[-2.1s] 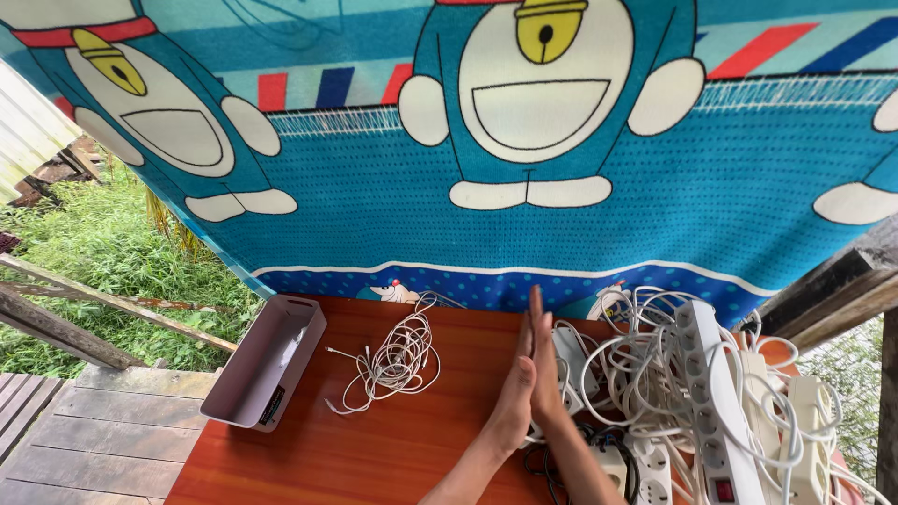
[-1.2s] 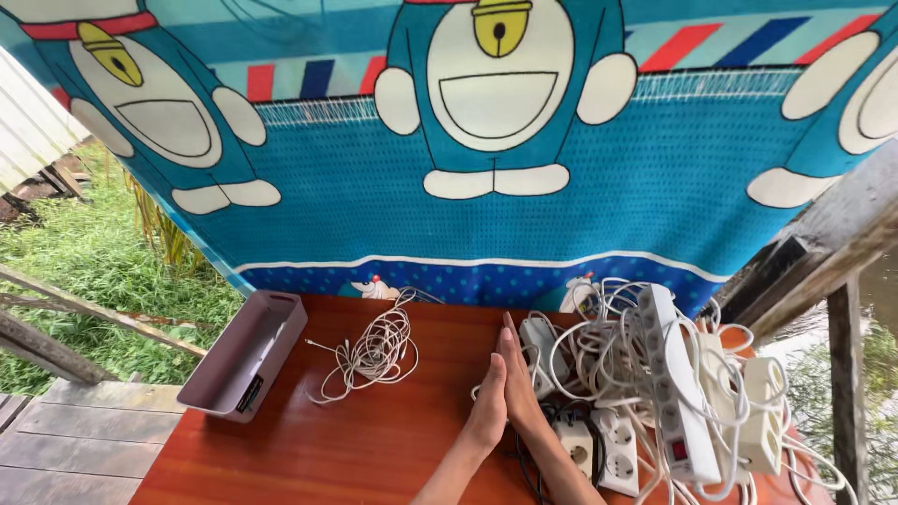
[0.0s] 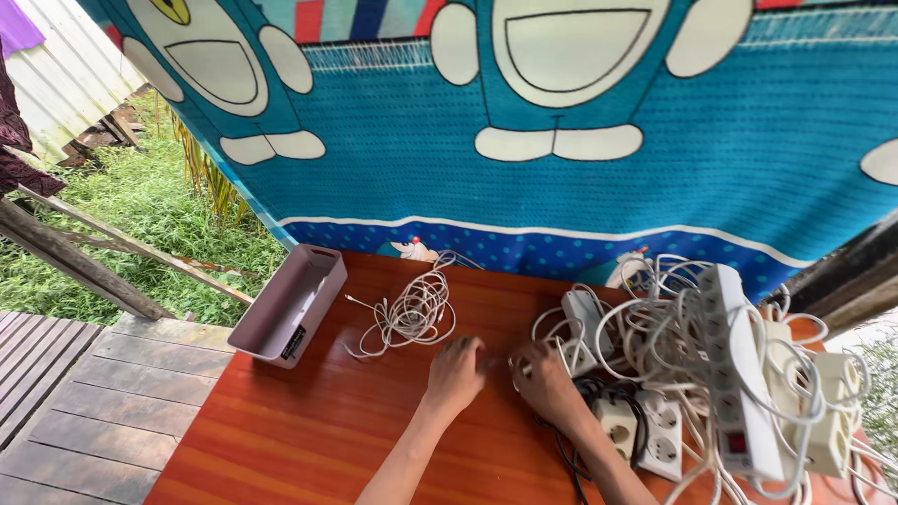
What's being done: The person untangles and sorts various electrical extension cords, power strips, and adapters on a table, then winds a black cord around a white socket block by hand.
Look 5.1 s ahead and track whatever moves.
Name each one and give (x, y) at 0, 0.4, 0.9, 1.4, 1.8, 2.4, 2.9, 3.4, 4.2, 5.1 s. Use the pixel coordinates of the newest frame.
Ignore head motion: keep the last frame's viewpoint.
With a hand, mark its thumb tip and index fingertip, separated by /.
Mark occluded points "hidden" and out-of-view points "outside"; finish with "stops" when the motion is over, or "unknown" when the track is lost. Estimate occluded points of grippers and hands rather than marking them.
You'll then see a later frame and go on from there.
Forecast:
tangled bunch of thin white cables: (415, 310) (415, 310) (427, 294) (423, 319) (426, 320) (431, 314) (421, 315) (430, 321) (444, 321) (468, 314)
left hand: (494, 360)/(481, 346) (440, 369)/(440, 344) (418, 308)/(423, 296) (455, 371)/(461, 355) (432, 414)/(453, 381) (437, 338)/(442, 336) (456, 311)/(456, 336) (378, 267)/(391, 265) (441, 418)/(458, 326) (452, 367)/(451, 301)
right hand: (517, 367)/(514, 360) (502, 398)/(503, 391) (504, 383)/(504, 365) (492, 424)/(495, 398) (470, 425)/(466, 407) (569, 301)/(560, 292) (639, 301)/(634, 288) (480, 390)/(462, 374) (461, 335)/(473, 323) (492, 340)/(485, 311)

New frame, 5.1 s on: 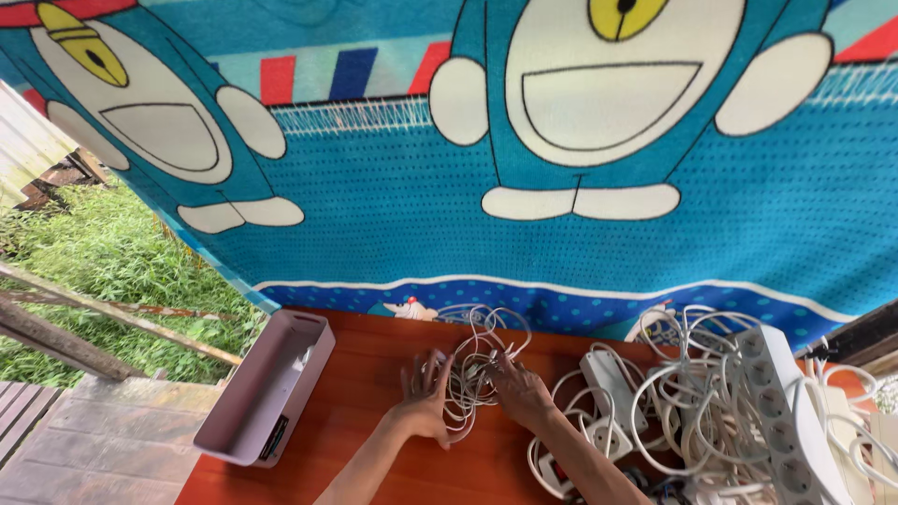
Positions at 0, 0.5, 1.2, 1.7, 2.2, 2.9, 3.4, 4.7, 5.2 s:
tangled bunch of thin white cables: (471, 372) (476, 397) (470, 387) (460, 392) stops
left hand: (457, 434)/(450, 355) (442, 428)/(475, 349) (489, 408)/(474, 350) (498, 443)/(504, 384) (604, 494)/(584, 449) outside/(632, 472) (577, 486)/(584, 447) (422, 462)/(417, 431) (474, 472)/(481, 425)
right hand: (498, 395)/(488, 361) (499, 382)/(502, 379) (503, 377)/(506, 373) (580, 395)/(566, 379) (603, 504)/(635, 451) (710, 502)/(734, 464) outside/(592, 442) (575, 471)/(561, 457) (563, 469)/(544, 441)

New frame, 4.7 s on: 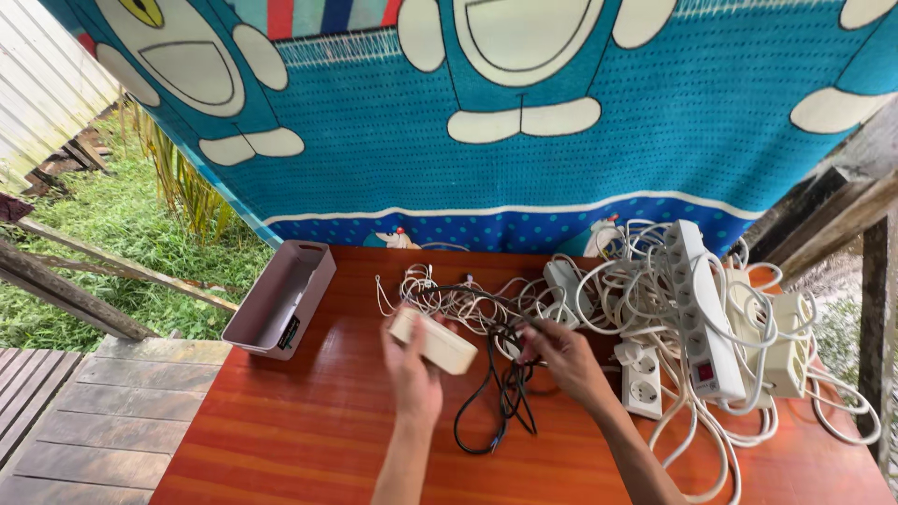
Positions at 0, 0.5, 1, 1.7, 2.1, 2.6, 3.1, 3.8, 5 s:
white socket block with black cord: (434, 341) (460, 335) (414, 351) (445, 405) stops
left hand: (404, 318)/(401, 306) (442, 318)/(452, 302) (384, 339)/(404, 335) (476, 371)/(452, 338) (505, 347)/(504, 341) (533, 310)/(544, 295) (567, 303)/(570, 301) (583, 346)/(591, 344) (458, 294)/(464, 299)
right hand: (526, 335)/(518, 332) (512, 321)/(499, 306) (500, 395)/(511, 345) (542, 368)/(533, 360) (620, 345)/(616, 323) (568, 373)/(557, 351) (663, 290)/(652, 248) (635, 290)/(633, 282) outside

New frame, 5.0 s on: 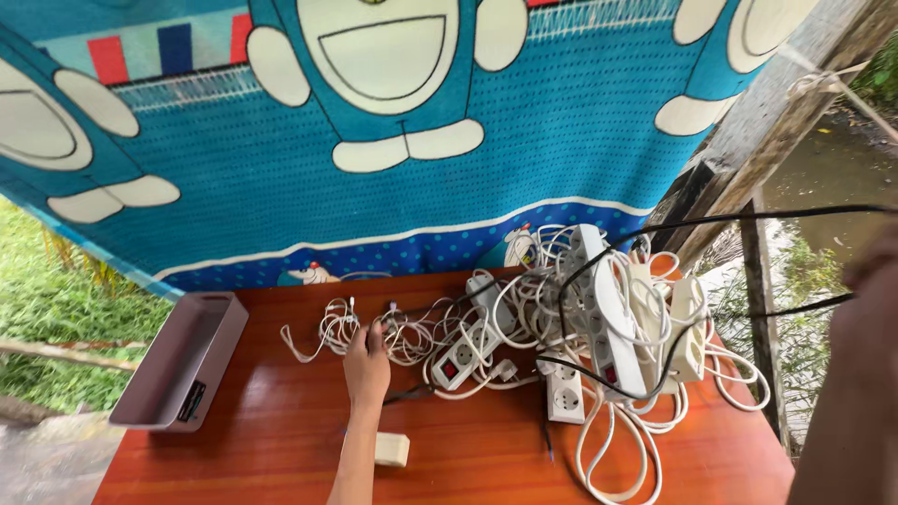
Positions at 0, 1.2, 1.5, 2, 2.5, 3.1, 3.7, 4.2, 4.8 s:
white socket block with black cord: (389, 449) (389, 449) (389, 449) (389, 449) (367, 441) (386, 412) (400, 409) (395, 410) (390, 417)
left hand: (380, 326)/(389, 330) (450, 267)/(442, 262) (517, 319)/(503, 308) (457, 369)/(458, 353) (422, 441)/(417, 433) (375, 407)/(377, 384) (419, 409)/(393, 384) (420, 408)/(395, 379) (413, 417)/(384, 388)
right hand: outside/(894, 235) (706, 289)/(694, 280) (706, 317)/(710, 298) (493, 408)/(479, 391) (407, 407)/(399, 387) (406, 401)/(405, 387) (440, 423)/(441, 417) (449, 442)/(446, 425) (408, 422)/(401, 398)

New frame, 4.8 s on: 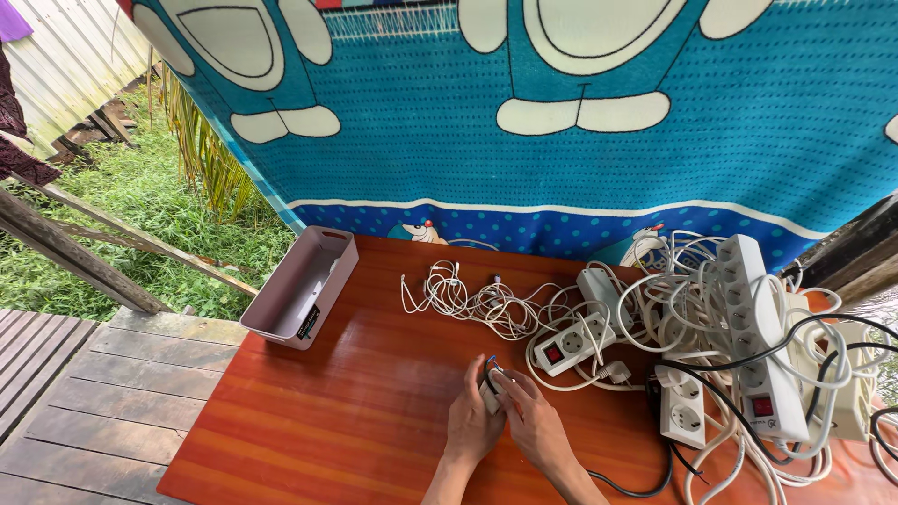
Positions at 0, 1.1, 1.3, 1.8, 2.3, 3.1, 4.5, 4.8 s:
white socket block with black cord: (492, 389) (527, 399) (528, 394) (529, 353) (550, 369) (567, 391) (538, 388) (529, 381)
left hand: (502, 394)/(478, 359) (551, 402)/(539, 335) (549, 391)/(540, 332) (530, 354)/(512, 305) (499, 332)/(529, 319) (531, 354)/(543, 334) (518, 357)/(527, 306) (526, 343)/(509, 296)
right hand: (501, 398)/(495, 373) (572, 386)/(568, 350) (574, 382)/(567, 354) (550, 382)/(553, 343) (567, 384)/(564, 340) (575, 390)/(577, 338) (573, 365)/(571, 335) (555, 356)/(553, 313)

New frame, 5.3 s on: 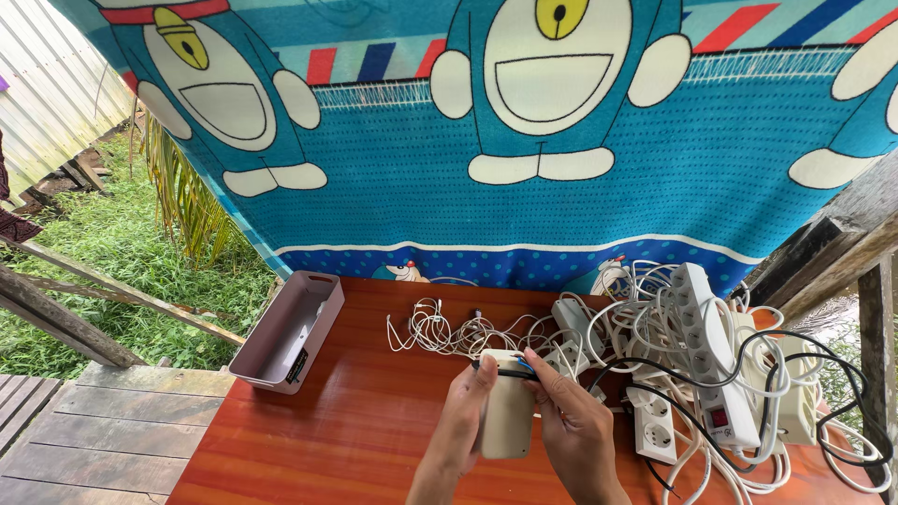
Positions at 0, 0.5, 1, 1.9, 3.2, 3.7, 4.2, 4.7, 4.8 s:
white socket block with black cord: (507, 405) (516, 419) (528, 405) (549, 391) (513, 366) (537, 385) (553, 379) (558, 371) (558, 373)
left hand: (485, 359)/(516, 366) (500, 379)/(539, 376) (494, 350)/(559, 380) (575, 395)/(539, 324) (538, 346)/(514, 315) (568, 416)/(545, 344) (577, 428)/(545, 327) (591, 413)/(557, 329) (595, 411)/(560, 334)
right hand: (538, 393)/(534, 352) (552, 408)/(550, 354) (565, 389)/(544, 353) (581, 375)/(572, 337) (554, 404)/(558, 394) (586, 385)/(552, 379) (554, 375)/(547, 340) (572, 371)/(547, 340) (572, 369)/(547, 339)

